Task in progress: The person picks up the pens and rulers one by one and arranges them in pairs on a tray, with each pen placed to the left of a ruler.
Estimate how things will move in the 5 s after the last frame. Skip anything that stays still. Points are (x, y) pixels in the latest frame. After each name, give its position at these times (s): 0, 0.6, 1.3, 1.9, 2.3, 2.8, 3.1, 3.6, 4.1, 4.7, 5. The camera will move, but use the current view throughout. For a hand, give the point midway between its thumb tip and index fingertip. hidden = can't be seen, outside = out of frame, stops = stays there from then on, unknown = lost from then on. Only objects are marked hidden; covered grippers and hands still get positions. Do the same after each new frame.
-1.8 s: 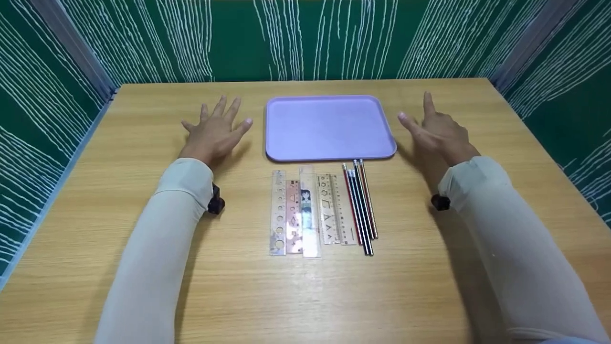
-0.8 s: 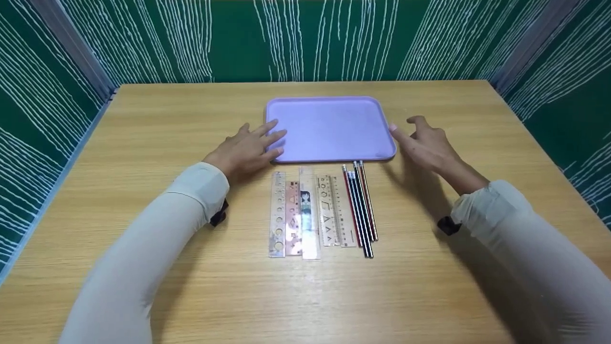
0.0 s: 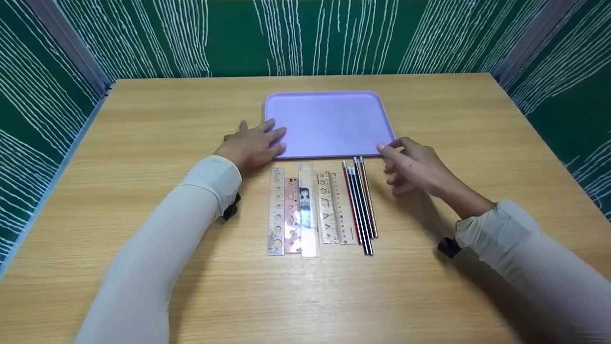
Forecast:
red striped pencil: (369, 197) (369, 197) (369, 197) (369, 197) (371, 197) (373, 196) (375, 196) (375, 195) (374, 195) (366, 184) (356, 176)
right hand: (394, 146) (385, 163) (382, 176) (378, 183) (380, 188) (380, 190) (381, 189) (382, 187) (382, 186) (374, 175) (365, 167)

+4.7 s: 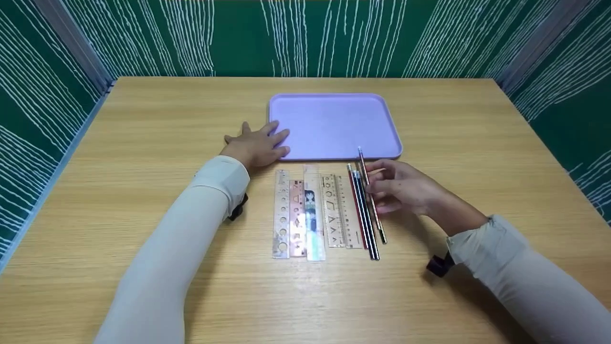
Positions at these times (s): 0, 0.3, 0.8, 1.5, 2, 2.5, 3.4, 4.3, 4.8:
red striped pencil: (370, 188) (360, 179) (343, 161) (324, 141) (315, 136) (306, 129) (296, 124) (291, 130) (292, 130)
right hand: (378, 179) (370, 170) (353, 151) (333, 133) (325, 129) (317, 122) (308, 116) (304, 126) (304, 127)

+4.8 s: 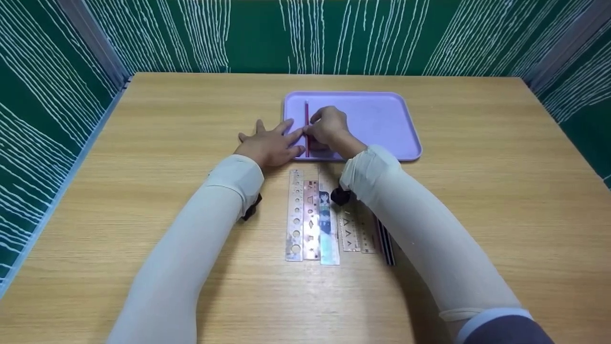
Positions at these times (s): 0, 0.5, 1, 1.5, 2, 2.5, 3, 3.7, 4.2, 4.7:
right hand: (319, 126) (333, 122) (347, 134) (355, 163) (372, 177) (379, 186) (373, 190) (373, 197) (374, 198) (379, 197)

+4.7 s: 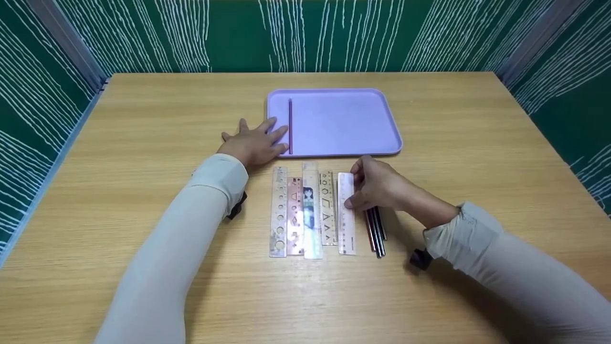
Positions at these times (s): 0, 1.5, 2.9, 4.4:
small clear ruler: (347, 213) (341, 193) (335, 159) (306, 127)
right hand: (362, 191) (355, 169) (347, 156) (320, 119)

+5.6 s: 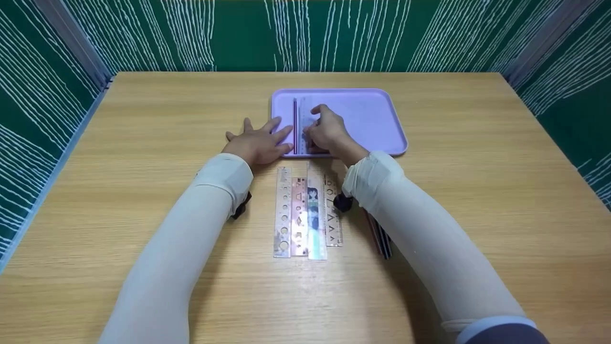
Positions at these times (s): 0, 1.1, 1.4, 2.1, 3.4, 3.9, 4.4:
right hand: (319, 119) (321, 127) (330, 120) (374, 134) (387, 174) (387, 184) (388, 185)

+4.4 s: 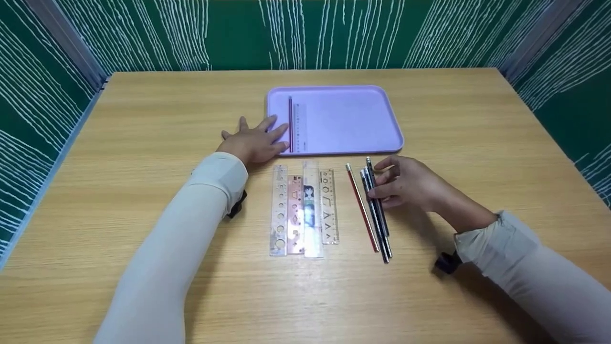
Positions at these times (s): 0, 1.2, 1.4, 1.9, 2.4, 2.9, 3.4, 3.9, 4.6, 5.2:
black and yellow striped pencil: (378, 197) (373, 192) (370, 189) (365, 179) (354, 169) (335, 154) (319, 137) (315, 129) (311, 125) (309, 118)
right hand: (384, 182) (381, 178) (378, 176) (373, 165) (362, 155) (343, 142) (329, 126) (325, 118) (323, 112) (322, 108)

